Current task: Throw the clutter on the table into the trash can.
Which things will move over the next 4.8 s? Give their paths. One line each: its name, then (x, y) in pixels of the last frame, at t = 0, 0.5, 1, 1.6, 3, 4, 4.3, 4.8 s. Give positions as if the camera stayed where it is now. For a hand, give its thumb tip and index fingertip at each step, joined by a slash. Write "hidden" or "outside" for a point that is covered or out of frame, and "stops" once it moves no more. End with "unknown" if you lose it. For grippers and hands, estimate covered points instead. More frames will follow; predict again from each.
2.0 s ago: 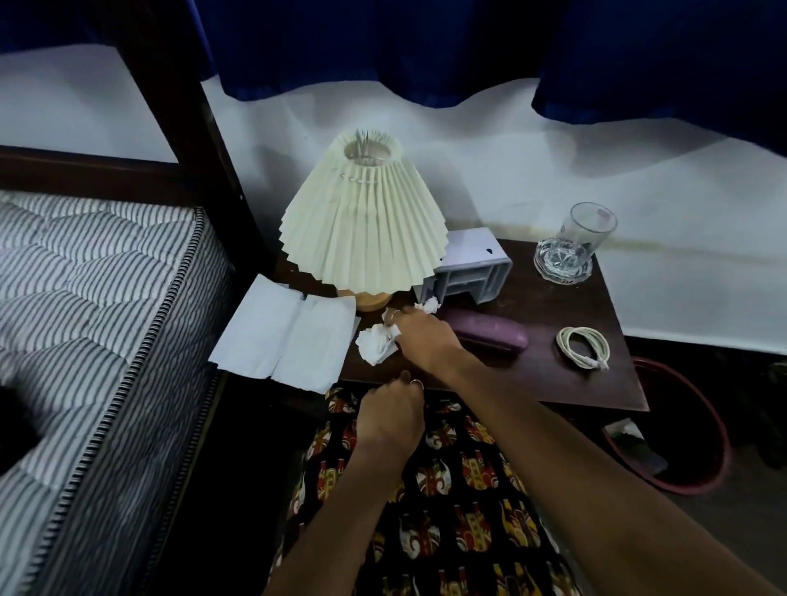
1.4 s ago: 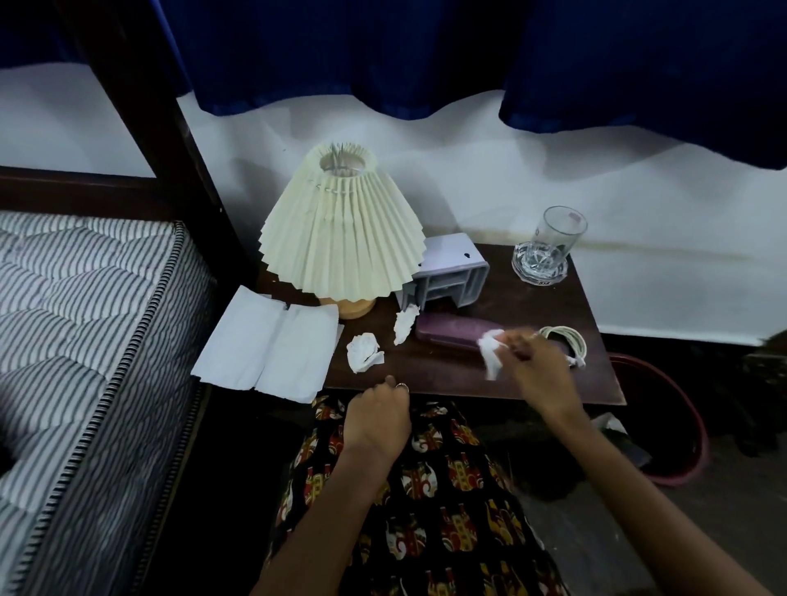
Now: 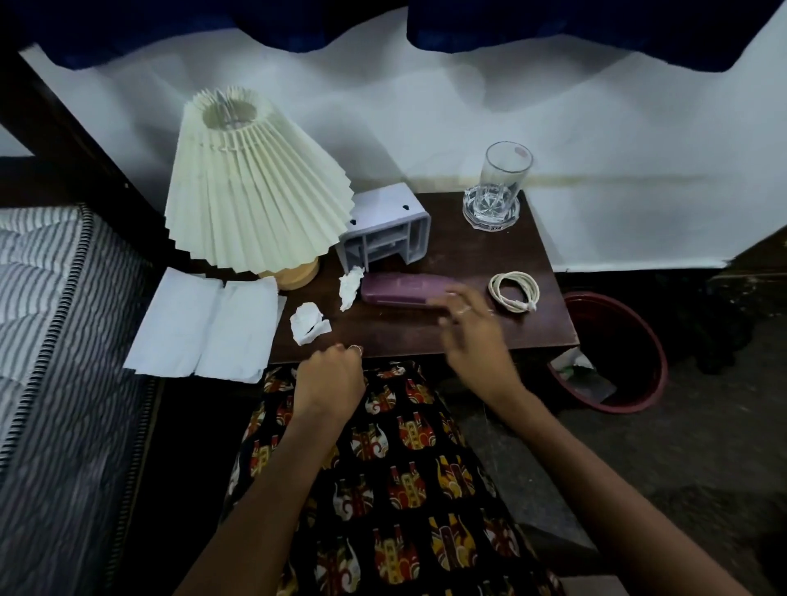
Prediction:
crumpled white tissue: (350, 288) (343, 293) (359, 323) (611, 335) hidden hidden hidden hidden
crumpled white tissue ball: (309, 323) (309, 323) (309, 323) (309, 323) (309, 333) (634, 365) (596, 366) hidden
left hand: (357, 349)/(351, 353) (354, 355)/(352, 359) (354, 356)/(354, 355) (360, 350)/(357, 353) (348, 365)/(350, 362) (357, 357)/(358, 355) (359, 353)/(359, 353) (365, 344)/(361, 351)
right hand: (448, 320)/(431, 304) (350, 299)/(338, 273) (370, 312)/(358, 308) (627, 333)/(619, 327) (335, 334)/(299, 326) (621, 371)/(631, 361) (626, 351)/(625, 365) (512, 267)/(516, 240)

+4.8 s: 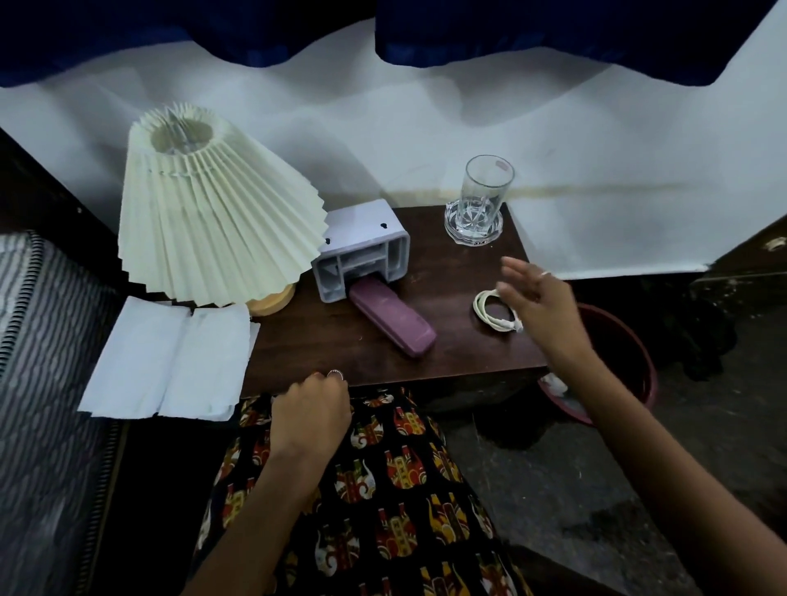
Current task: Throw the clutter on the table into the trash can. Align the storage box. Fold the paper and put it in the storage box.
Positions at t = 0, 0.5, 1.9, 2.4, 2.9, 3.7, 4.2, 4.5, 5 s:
grey plastic storage box: (362, 248) (363, 247) (390, 204) stops
white paper napkins: (134, 359) (134, 359) (134, 359) (134, 359) (130, 352) (100, 379) (104, 475) (114, 516) (265, 438)
left hand: (344, 375)/(341, 381) (353, 301)/(315, 271) (391, 244)/(350, 193) (327, 363)/(316, 332) (142, 394)/(143, 375) (84, 382)/(73, 368) (63, 493)/(35, 441) (62, 493)/(101, 449) (228, 446)/(226, 391)
right hand: (497, 287)/(499, 258) (407, 270)/(410, 254) (431, 205)/(435, 206) (397, 281)/(397, 275) (185, 416)/(190, 383) (179, 397)/(196, 375) (106, 404)/(120, 409) (95, 496)/(88, 459) (323, 441)/(325, 381)

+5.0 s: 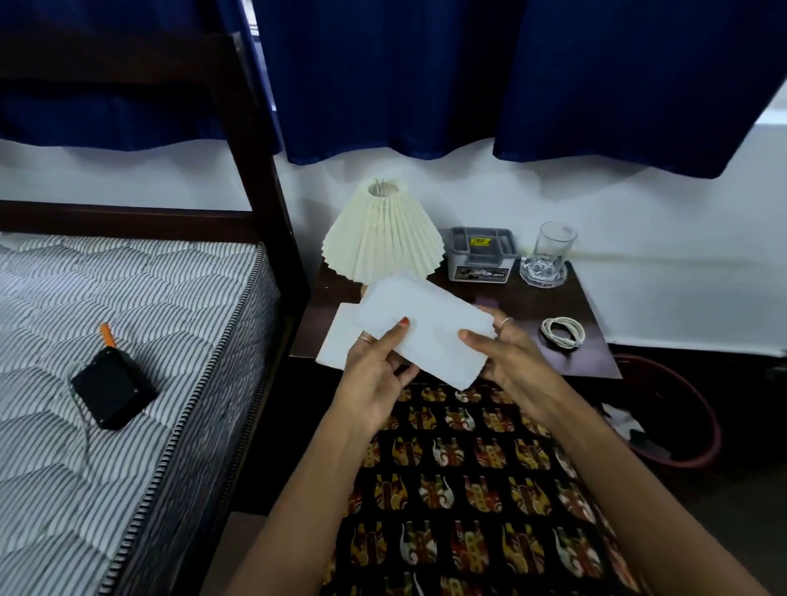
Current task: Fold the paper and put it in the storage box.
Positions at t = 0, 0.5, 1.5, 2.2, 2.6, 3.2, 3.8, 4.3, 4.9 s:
white paper napkins: (425, 329) (496, 345) (511, 395) (489, 366) (503, 357) (515, 365) (508, 324) (539, 243) (517, 219)
left hand: (411, 325)/(404, 307) (478, 324)/(486, 317) (514, 359)/(515, 349) (458, 360)/(453, 347) (459, 354)/(457, 341) (478, 340)/(479, 348) (487, 328)/(478, 312) (442, 321)/(439, 313) (428, 332)/(424, 321)
right hand: (457, 335)/(457, 310) (515, 284)/(498, 325) (495, 306)/(475, 339) (527, 376)/(522, 359) (535, 371)/(532, 354) (556, 368)/(550, 367) (525, 306)/(512, 319) (527, 248)/(526, 253) (504, 228)/(516, 224)

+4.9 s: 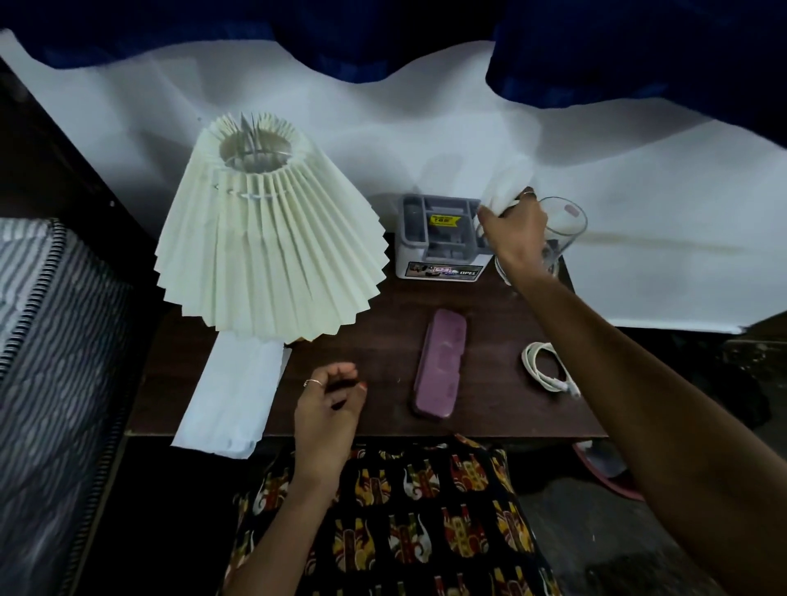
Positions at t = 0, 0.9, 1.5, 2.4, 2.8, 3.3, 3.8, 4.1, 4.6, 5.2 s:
white paper napkins: (234, 393) (240, 377) (247, 383) (268, 522) (362, 556) outside (444, 542) (453, 478) (472, 247) (434, 200)
left hand: (361, 383)/(356, 367) (221, 415)/(219, 395) (227, 382)/(207, 375) outside/(179, 548) outside outside outside (418, 528)/(400, 478) (343, 423)/(335, 407) (344, 415)/(344, 398)
right hand: (485, 207)/(503, 199) (307, 424)/(304, 406) (251, 449)/(257, 413) (333, 583)/(329, 549) outside/(435, 568) outside (612, 552)/(523, 486) (482, 502)/(480, 475) (487, 245)/(493, 230) (437, 188)/(445, 195)

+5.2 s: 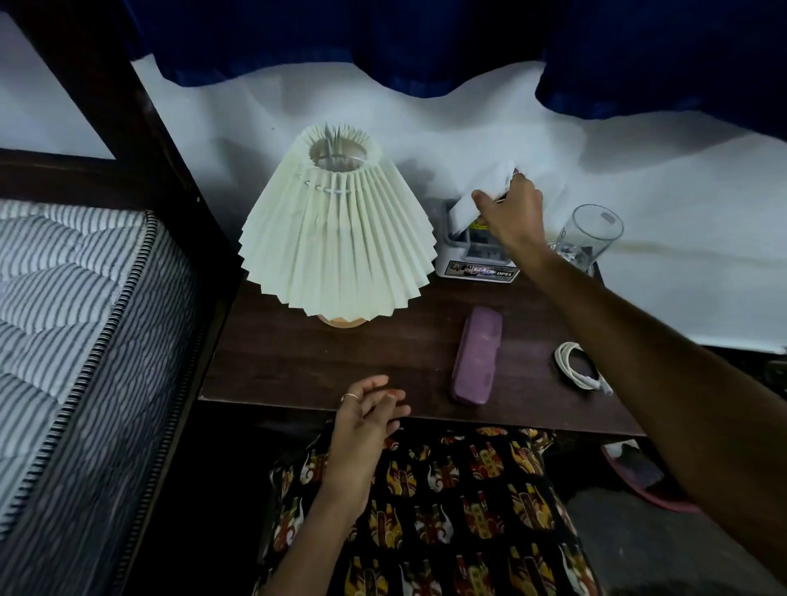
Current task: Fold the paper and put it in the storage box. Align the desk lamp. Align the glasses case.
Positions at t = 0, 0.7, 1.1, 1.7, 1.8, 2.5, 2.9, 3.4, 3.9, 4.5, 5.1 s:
desk lamp with pleated shade: (337, 227) (337, 227) (341, 227) (318, 197) (314, 191) (308, 183) stops
purple glasses case: (477, 355) (477, 355) (477, 355) (477, 355) (477, 355) (477, 355) (479, 347) (457, 342) (448, 328) (395, 284) (393, 283)
left hand: (391, 393)/(391, 378) (361, 376)/(351, 356) (368, 321)/(339, 313) (339, 295)/(326, 297) (337, 286)/(325, 302) (343, 308)/(294, 286) (401, 377)/(386, 346) (390, 391)/(377, 359) (400, 369)/(378, 326) (395, 341)/(367, 300) (399, 354)/(376, 309)
right hand: (482, 193)/(488, 199) (447, 302)/(445, 295) (367, 338)/(373, 319) (350, 299)/(357, 307) (347, 293)/(352, 300) (368, 317)/(375, 275) (436, 384)/(475, 343) (471, 357)/(469, 338) (456, 356)/(481, 311) (417, 300)/(427, 263) (456, 344)/(454, 314)

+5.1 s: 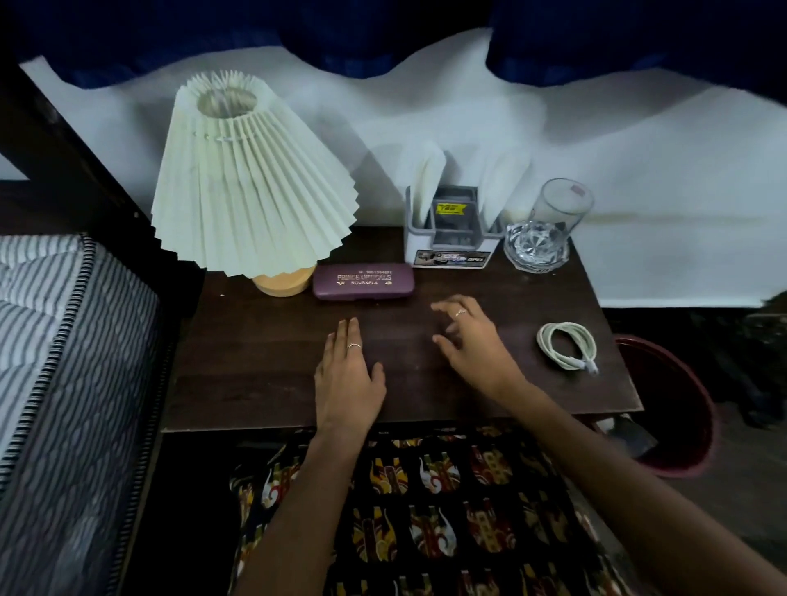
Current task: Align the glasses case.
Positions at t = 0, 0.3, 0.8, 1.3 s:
coiled white cable: (567, 345) (561, 344) (554, 332) (497, 297)
left hand: (377, 356)/(348, 312) (395, 373)/(368, 326) (403, 372)/(379, 323) (409, 359)/(385, 314)
right hand: (435, 339)/(430, 308) (549, 361)/(568, 344) (557, 354)/(560, 341) (501, 317)/(503, 303)

